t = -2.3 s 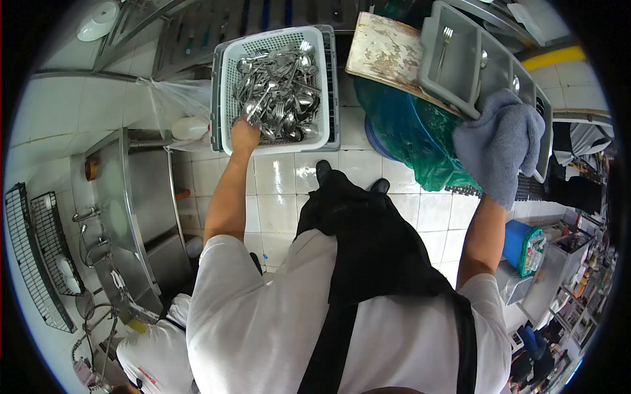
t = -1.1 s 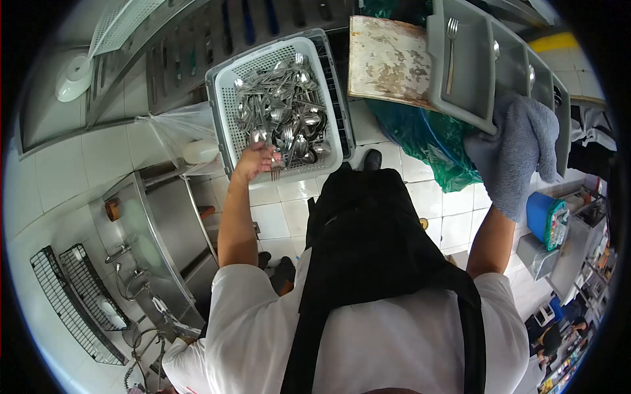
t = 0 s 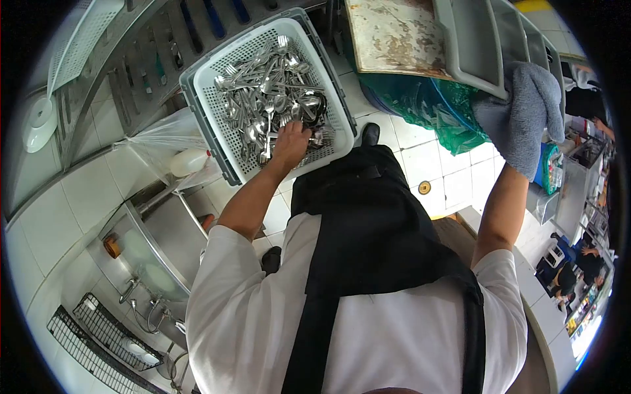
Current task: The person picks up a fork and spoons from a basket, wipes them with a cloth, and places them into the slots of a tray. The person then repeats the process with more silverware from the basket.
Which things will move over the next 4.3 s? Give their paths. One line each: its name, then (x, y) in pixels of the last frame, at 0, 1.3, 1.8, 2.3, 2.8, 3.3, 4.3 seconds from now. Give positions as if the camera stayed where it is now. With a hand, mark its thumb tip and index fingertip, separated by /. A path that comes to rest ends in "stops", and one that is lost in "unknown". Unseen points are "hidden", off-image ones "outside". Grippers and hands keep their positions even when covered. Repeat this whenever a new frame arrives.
bunch of spoons and forks: hidden (236, 47) (257, 62) (217, 67) (243, 85) (254, 92) (286, 56)
left hand: (299, 139)/(304, 133) (248, 55)/(242, 60) (262, 67)/(252, 59) (235, 64)/(235, 61) (258, 78)/(253, 77) (257, 86)/(255, 92) (297, 66)/(278, 63)
right hand: (512, 79)/(514, 64) (510, 63)/(509, 59) (523, 73)/(520, 70) (530, 77)/(522, 77) (533, 71)/(525, 71) (563, 105)/(557, 107) (561, 101)/(558, 106)

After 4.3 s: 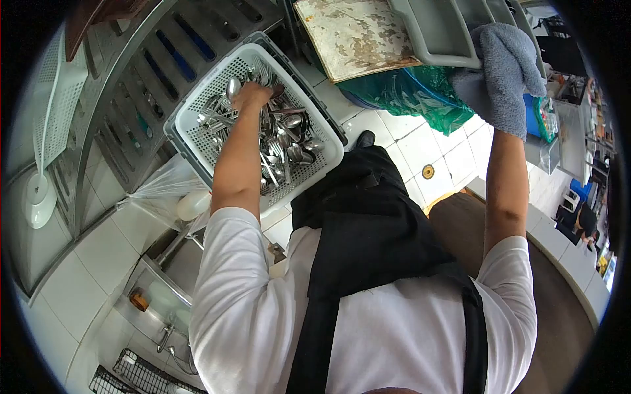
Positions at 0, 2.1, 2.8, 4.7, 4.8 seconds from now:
bunch of spoons and forks: (258, 83) (211, 117) (198, 113) (230, 105) (227, 103)
left hand: (272, 90)/(253, 92) (224, 128)/(218, 127) (204, 104)/(203, 110) (244, 122)/(235, 107) (244, 122)/(234, 109)
right hand: (535, 54)/(534, 61) (491, 33)/(496, 30) (496, 36)/(501, 32) (508, 44)/(512, 44) (536, 59)/(529, 54)

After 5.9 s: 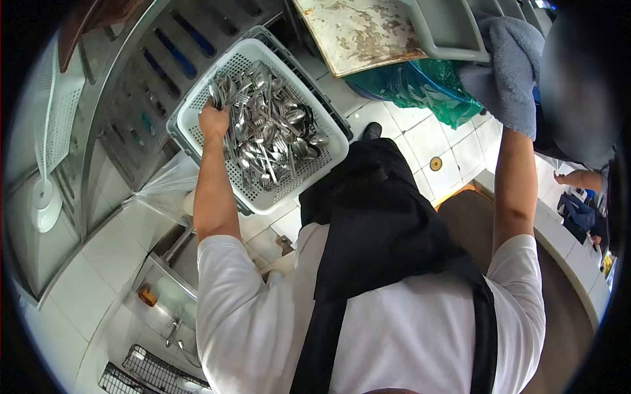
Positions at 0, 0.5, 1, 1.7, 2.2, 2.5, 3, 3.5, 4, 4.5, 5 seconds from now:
bunch of spoons and forks: (218, 97) (224, 103) (222, 108) (256, 100) (275, 121) (226, 98) (258, 99) (212, 107) (235, 111) (241, 121) (242, 101)
left hand: (227, 103)/(216, 98) (232, 115)/(223, 116) (237, 118)/(225, 122) (256, 113)/(248, 105) (258, 125)/(268, 116) (246, 110)/(238, 109) (268, 111)/(258, 116) (226, 117)/(217, 118) (253, 130)/(246, 130) (264, 127)/(259, 123) (248, 115)/(241, 106)
right hand: (503, 24)/(506, 26) (505, 25)/(505, 25) (540, 49)/(539, 56) (506, 25)/(505, 25) (502, 26)/(505, 28) (504, 32)/(509, 36) (502, 33)/(509, 41) (508, 34)/(513, 44) (508, 37)/(510, 43) (510, 32)/(509, 33) (508, 29)/(509, 26)

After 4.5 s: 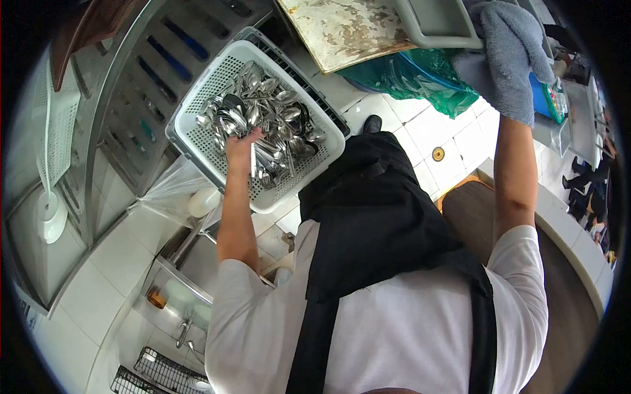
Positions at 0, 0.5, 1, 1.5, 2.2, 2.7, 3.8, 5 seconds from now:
bunch of spoons and forks: (237, 123) (236, 103) (251, 89) (223, 92) (261, 120) (241, 119) (222, 137) (219, 97)
left hand: (260, 128)/(255, 123) (243, 116)/(236, 108) (257, 103)/(256, 98) (240, 97)/(233, 100) (262, 136)/(251, 134) (254, 129)/(248, 134) (244, 141)/(239, 138) (236, 105)/(233, 111)
right hand: (499, 15)/(498, 16) (497, 12)/(497, 9) (500, 9)/(499, 8) (494, 10)/(498, 6) (505, 14)/(499, 13) (528, 32)/(524, 37) (534, 37)/(532, 41) (529, 34)/(524, 35)

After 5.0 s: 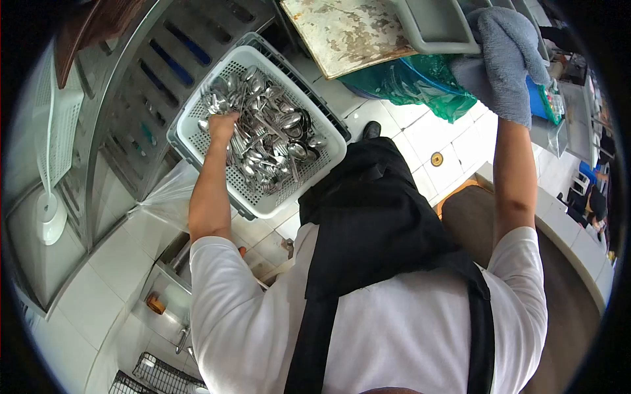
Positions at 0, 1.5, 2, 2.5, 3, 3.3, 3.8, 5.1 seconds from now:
blue-gray cloth: (503, 63) (500, 62) (499, 62) (501, 62) (506, 66) (529, 80) (565, 173) (563, 191)
bunch of spoons and forks: (222, 101) (229, 119) (232, 108) (232, 136) (224, 123) (240, 143) (434, 186) (481, 210)
long metal spoon: hidden hidden hidden hidden hidden hidden (430, 160) (534, 170)
left hand: (238, 110)/(235, 116) (247, 117)/(244, 125) (244, 103)/(244, 116) (250, 131)/(241, 120) (244, 113)/(246, 113) (245, 135)/(252, 129) (438, 185)/(445, 177) (492, 219)/(488, 206)
right hand: (526, 38)/(520, 39) (486, 12)/(489, 11) (490, 12)/(486, 14) (491, 15)/(486, 15) (522, 38)/(523, 37) (513, 51)/(515, 33) (555, 158)/(561, 150) (543, 196)/(560, 188)

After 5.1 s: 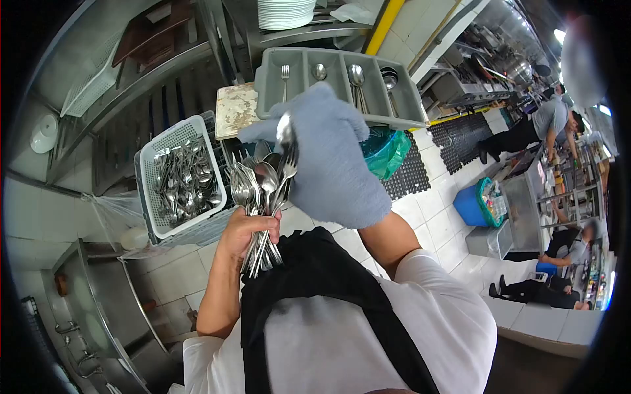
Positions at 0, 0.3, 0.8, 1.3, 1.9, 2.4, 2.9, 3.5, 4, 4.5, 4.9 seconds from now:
blue-gray cloth: (327, 158) (310, 132) (252, 166) (285, 129) (334, 141) (335, 145) (324, 192) (344, 146) (339, 186) (332, 159) (328, 162)
bunch of spoons and forks: (258, 205) (236, 216) (215, 218) (215, 216) (260, 203) (257, 201) (245, 192) (264, 197) (268, 192) (269, 195) (263, 192)
long metal spoon: (283, 148) (283, 114) (262, 175) (254, 168) (296, 168) (294, 159) (302, 144) (326, 96) (325, 87) stops
metal spoon: hidden hidden hidden hidden hidden hidden hidden (287, 205) (299, 212) (302, 191) (300, 184)
left hand: (274, 218)/(277, 212) (248, 228)/(250, 225) (226, 218)/(231, 216) (243, 220)/(241, 218) (300, 211)/(293, 207) (291, 202)/(284, 198) (277, 191)/(267, 183) (287, 197)/(290, 194) (290, 193)/(290, 191) (298, 196)/(296, 193) (297, 199)/(292, 196)
right hand: (289, 162)/(291, 139) (287, 101)/(295, 75) (230, 138)/(233, 130) (270, 117)/(269, 108) (308, 130)/(303, 123) (307, 116)/(305, 119) (287, 185)/(287, 180) (331, 142)/(335, 143) (314, 196)/(316, 183) (307, 142)/(310, 133) (306, 135)/(308, 127)

